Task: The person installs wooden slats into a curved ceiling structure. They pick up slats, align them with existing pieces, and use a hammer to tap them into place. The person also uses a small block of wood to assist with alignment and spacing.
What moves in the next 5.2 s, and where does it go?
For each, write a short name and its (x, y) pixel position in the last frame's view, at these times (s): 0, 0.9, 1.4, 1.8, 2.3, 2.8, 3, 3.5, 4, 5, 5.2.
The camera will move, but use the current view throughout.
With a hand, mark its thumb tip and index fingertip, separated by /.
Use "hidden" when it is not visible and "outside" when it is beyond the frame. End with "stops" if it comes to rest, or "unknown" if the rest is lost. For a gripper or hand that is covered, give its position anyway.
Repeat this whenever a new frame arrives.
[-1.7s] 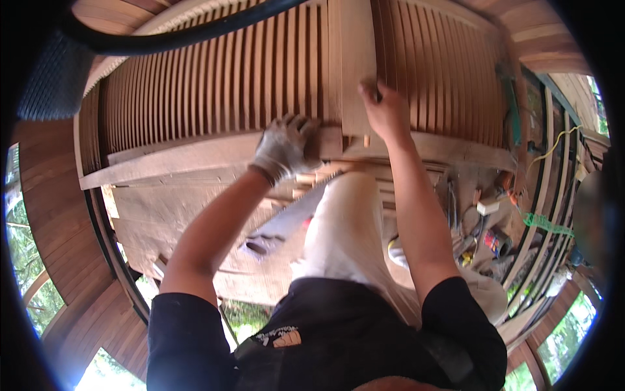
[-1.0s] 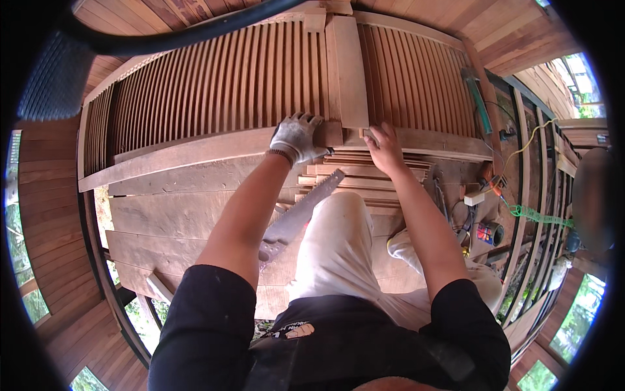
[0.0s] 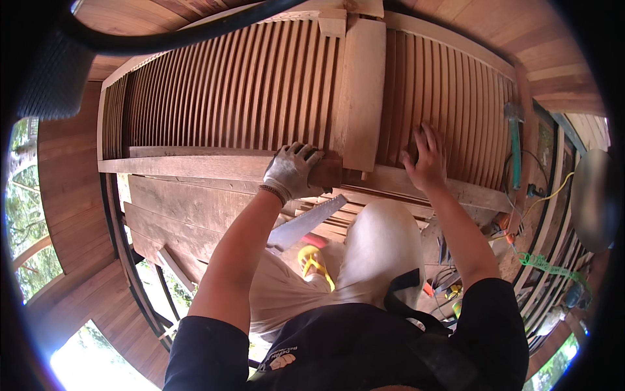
wide wooden plank: (364, 93) (354, 90) (374, 96) (374, 91) (375, 89) (364, 92) (378, 87) (370, 84) (369, 84) (362, 86) (360, 86)
thin wooden slat: (342, 90) (342, 90) (349, 92) (352, 84) (350, 79) (310, 76) (247, 66) (273, 69) (272, 86) stops
left hand: (323, 192)/(318, 152) (319, 105)/(317, 108) (349, 123)/(349, 122) (353, 130)/(355, 127) (344, 125)/(348, 122) (285, 127)/(288, 120) (226, 115)/(231, 109) (296, 122)/(274, 104) (337, 183)/(332, 147) (336, 188)/(334, 150) (336, 185)/(332, 144)
right hand: (406, 153)/(416, 128) (341, 95)/(383, 78) (358, 104)/(398, 83) (357, 103)/(398, 83) (357, 102)/(395, 82) (349, 102)/(379, 80) (367, 98)/(392, 78) (352, 98)/(391, 78) (349, 94)/(389, 74) (340, 93)/(384, 72) (340, 93)/(384, 73)

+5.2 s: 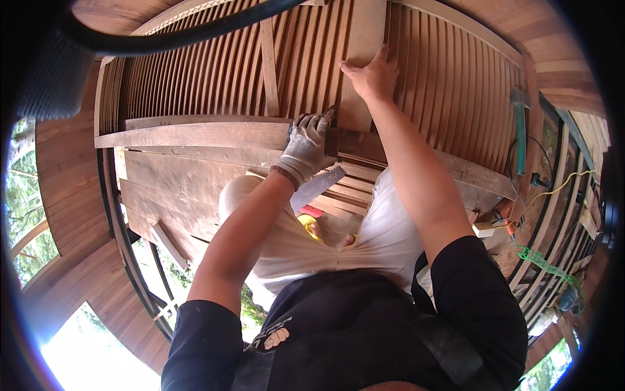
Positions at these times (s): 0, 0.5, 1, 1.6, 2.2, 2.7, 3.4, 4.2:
hand saw: (311, 189) (311, 189) (311, 189) (311, 189) (311, 189) (293, 197) (284, 143) hidden
left hand: (334, 156)/(331, 113) (331, 158)/(327, 110) (331, 154)/(325, 101) (306, 103)/(308, 91) (195, 155)/(203, 145) (223, 215)/(223, 214) (236, 190)/(232, 188) (253, 108)/(241, 96)
right hand: (341, 64)/(388, 46) (335, 61)/(383, 44) (406, 72)/(406, 72) (374, 249)/(376, 247) (429, 200)/(444, 195) (424, 216)/(437, 206) (426, 210)/(435, 204) (366, 36)/(373, 17)

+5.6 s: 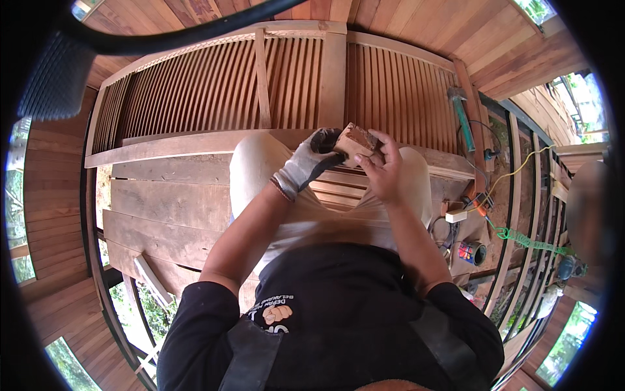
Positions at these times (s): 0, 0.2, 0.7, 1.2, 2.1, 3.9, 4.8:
wide wooden plank: (333, 82) (333, 82) (333, 82) (326, 84) (336, 93) stops
small wooden block: (355, 144) (359, 149) (358, 132) (338, 157) (336, 153) (354, 141) (361, 146)
left hand: (342, 157)/(343, 134) (344, 160)/(348, 134) (312, 98)/(308, 97) (316, 112)/(305, 116) (326, 112)/(315, 118) (327, 109)/(313, 121) (323, 108)/(313, 117)
right hand: (357, 156)/(368, 130) (361, 160)/(366, 136) (363, 145)/(362, 128) (352, 166)/(346, 143) (344, 168)/(346, 143) (349, 166)/(360, 140) (384, 144)/(346, 145)

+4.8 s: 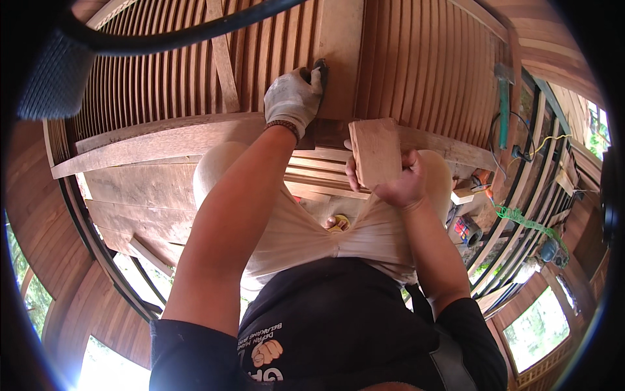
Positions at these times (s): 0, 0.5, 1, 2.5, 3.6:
wide wooden plank: (341, 47) (341, 49) (342, 52) (335, 31) (333, 51)
small wooden block: (376, 152) (344, 151) (340, 150) stops
left hand: (320, 68)/(304, 75) (318, 67)/(306, 76) (319, 70)/(306, 78) (308, 74)/(297, 78) (305, 73)/(297, 76)
right hand: (408, 150)/(352, 136) (360, 169)/(354, 136) (354, 167)/(353, 135) (345, 166)/(360, 134) (352, 162)/(361, 131)

